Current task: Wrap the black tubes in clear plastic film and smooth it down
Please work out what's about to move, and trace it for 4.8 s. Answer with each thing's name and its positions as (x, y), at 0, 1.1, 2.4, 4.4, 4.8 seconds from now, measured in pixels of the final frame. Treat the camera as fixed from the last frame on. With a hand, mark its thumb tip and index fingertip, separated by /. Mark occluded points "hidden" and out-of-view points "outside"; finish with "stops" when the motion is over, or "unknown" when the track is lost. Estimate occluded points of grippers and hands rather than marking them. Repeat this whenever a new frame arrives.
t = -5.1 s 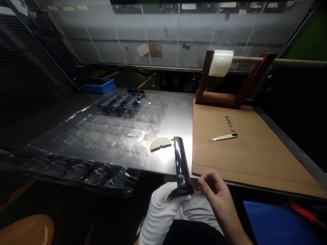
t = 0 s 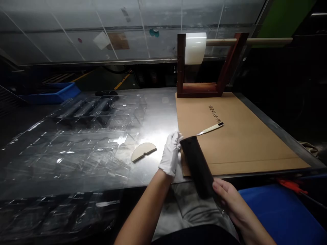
black plastic tube: (198, 167) (202, 159) (202, 159) hidden (148, 207)
cream half-moon scraper: (144, 151) (144, 151) (144, 151) (142, 153) (163, 146)
scrap of clear plastic film: hidden (157, 195) (151, 180) stops
left hand: (180, 136)/(183, 134) (147, 204)/(149, 208) unknown
right hand: (211, 182)/(212, 192) (149, 185)/(143, 184) (176, 181)/(169, 169) (139, 155)/(141, 149) (162, 149)/(161, 140)

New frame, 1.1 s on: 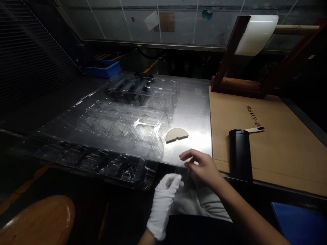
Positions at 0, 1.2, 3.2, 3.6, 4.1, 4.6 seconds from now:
black plastic tube: (241, 157) (241, 157) hidden (186, 179) (219, 157) (216, 161)
cream half-moon scraper: (177, 134) (177, 134) (175, 134) (197, 133) (254, 160) (238, 136)
scrap of clear plastic film: (186, 174) (177, 160) stops
right hand: (185, 163)/(181, 160) (220, 166)/(213, 153) (176, 134)/(175, 130) (198, 135)/(197, 127) (258, 164)/(257, 154) (242, 140)/(238, 130)

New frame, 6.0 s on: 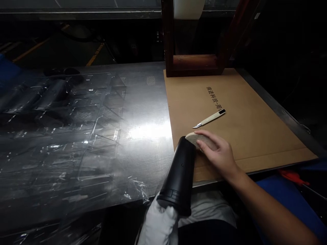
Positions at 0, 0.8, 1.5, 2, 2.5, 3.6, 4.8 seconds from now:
black plastic tube: (179, 176) (179, 178) (181, 176) (187, 177) (187, 179) (185, 181) (184, 179)
cream half-moon scraper: (199, 140) (202, 176) (202, 150) (206, 165) (207, 192) (204, 158) (197, 141)
left hand: (176, 202)/(174, 194) (174, 199)/(175, 192) (170, 191)/(173, 183) (187, 205)/(183, 197) (190, 209)/(187, 200) (187, 215)/(182, 211) (187, 211)/(181, 208)
right hand: (202, 154)/(197, 145) (201, 162)/(197, 152) (203, 165)/(193, 154) (209, 173)/(198, 161) (211, 179)/(201, 169) (209, 164)/(202, 155) (201, 145)/(193, 137)

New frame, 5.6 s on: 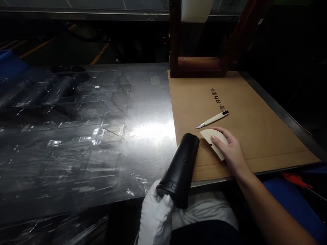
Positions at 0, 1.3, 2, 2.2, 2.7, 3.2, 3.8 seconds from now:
cream half-moon scraper: (214, 142) (195, 146) (196, 183) (199, 154) (199, 159) (199, 164) (213, 155)
left hand: (175, 187)/(173, 184) (178, 193)/(178, 189) (179, 194)/(180, 186) (175, 193)/(176, 184) (176, 193)/(178, 184) (174, 194)/(174, 184) (169, 184)/(170, 169)
right hand: (212, 135)/(210, 129) (198, 147)/(188, 139) (198, 172)/(186, 161) (202, 165)/(193, 154) (202, 174)/(190, 162) (201, 170)/(192, 159) (212, 160)/(209, 150)

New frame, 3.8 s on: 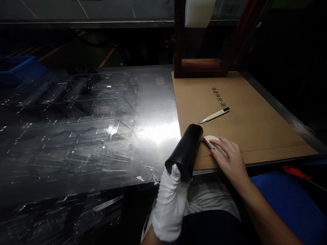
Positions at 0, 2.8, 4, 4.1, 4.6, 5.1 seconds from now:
black plastic tube: (186, 151) (188, 156) (196, 162) (196, 162) (199, 163) (203, 168)
cream half-moon scraper: (215, 145) (201, 148) (210, 131) (208, 134) (206, 128) (206, 131)
left hand: (175, 167)/(175, 156) (187, 179)/(185, 171) (207, 197)/(197, 193) (206, 195)/(198, 195) (208, 193)/(205, 204) (206, 194)/(209, 207)
right hand: (213, 150)/(211, 141) (209, 170)/(194, 161) (212, 139)/(203, 132) (210, 140)/(200, 134) (210, 139)/(200, 134) (210, 141)/(199, 137)

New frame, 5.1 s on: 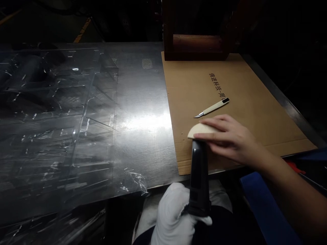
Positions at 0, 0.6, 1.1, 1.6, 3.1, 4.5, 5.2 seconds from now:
black plastic tube: (199, 176) (199, 175) (197, 170) (187, 166) (179, 165) (164, 150) (165, 153)
cream half-moon scraper: (203, 133) (203, 129) (202, 121) (218, 128) (217, 127) (171, 159) (187, 135)
left hand: (203, 210)/(207, 227) (201, 207)/(207, 224) (202, 210)/(204, 226) (189, 204)/(182, 194) (161, 188)/(169, 186) (144, 173)/(143, 168) (145, 175)/(147, 168)
right hand: (209, 145)/(196, 141) (209, 142)/(196, 139) (204, 128)/(194, 125) (217, 137)/(210, 126) (215, 131)/(211, 119) (181, 156)/(172, 145) (190, 150)/(180, 136)

